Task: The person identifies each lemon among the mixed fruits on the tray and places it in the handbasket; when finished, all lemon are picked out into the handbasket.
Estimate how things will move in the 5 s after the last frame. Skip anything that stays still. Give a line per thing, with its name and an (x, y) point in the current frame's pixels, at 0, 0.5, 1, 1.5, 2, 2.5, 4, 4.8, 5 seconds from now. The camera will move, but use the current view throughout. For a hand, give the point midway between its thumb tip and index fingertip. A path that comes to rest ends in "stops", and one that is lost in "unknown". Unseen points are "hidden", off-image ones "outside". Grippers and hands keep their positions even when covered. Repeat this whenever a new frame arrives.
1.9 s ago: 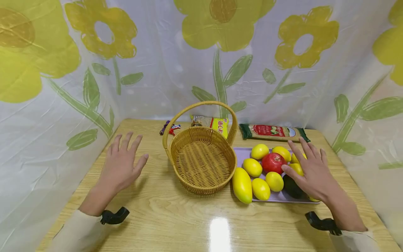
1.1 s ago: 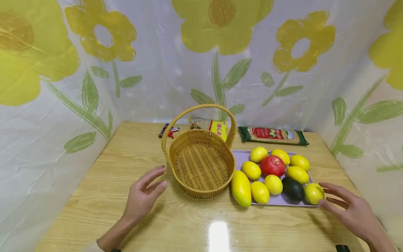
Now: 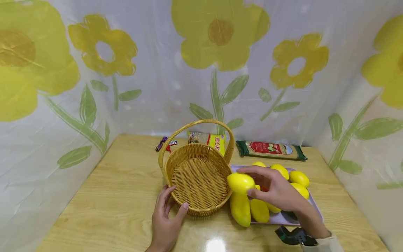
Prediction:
yellow lemon: (241, 183) (200, 198) (197, 177) stops
yellow lemon: (299, 178) (299, 178) (299, 178) (298, 179) (300, 171) (262, 169) (197, 192) stops
right hand: (237, 180) (199, 193) (279, 159) (292, 175) (293, 167) (262, 166) (267, 162) (274, 169) (273, 169)

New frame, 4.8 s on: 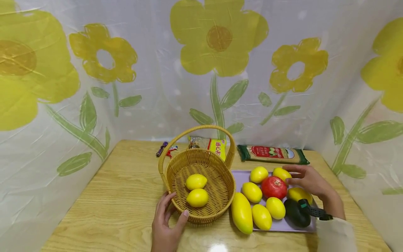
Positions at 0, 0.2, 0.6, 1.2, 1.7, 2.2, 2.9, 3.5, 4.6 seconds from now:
yellow lemon: (281, 175) (280, 175) (276, 168) (219, 198) (200, 191) stops
yellow lemon: (259, 174) (259, 174) (259, 174) (259, 174) (259, 174) (257, 174) (255, 164) (204, 204) (181, 190)
right hand: (276, 174) (275, 173) (271, 166) (213, 194) (241, 172) (250, 172) (250, 163) (205, 199) (299, 191)

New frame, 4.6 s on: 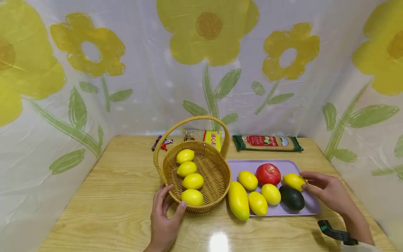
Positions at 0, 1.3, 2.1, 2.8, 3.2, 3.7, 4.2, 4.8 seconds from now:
yellow lemon: (294, 182) (226, 185) (185, 200) stops
yellow lemon: (271, 194) (271, 194) (271, 194) (271, 194) (269, 193) (265, 185) (216, 186) (208, 192)
dark green avocado: (292, 197) (292, 197) (292, 197) (291, 195) (289, 183) stops
right hand: (293, 179) (223, 180) (211, 191) (275, 195) (264, 192) (259, 182) (210, 183) (215, 184)

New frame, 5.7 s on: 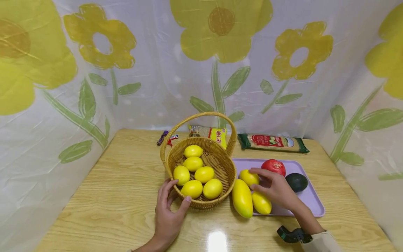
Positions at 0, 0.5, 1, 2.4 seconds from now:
yellow lemon: (249, 178) (250, 168) (222, 172) (221, 170)
right hand: (244, 178) (246, 166) (227, 166) (260, 195)

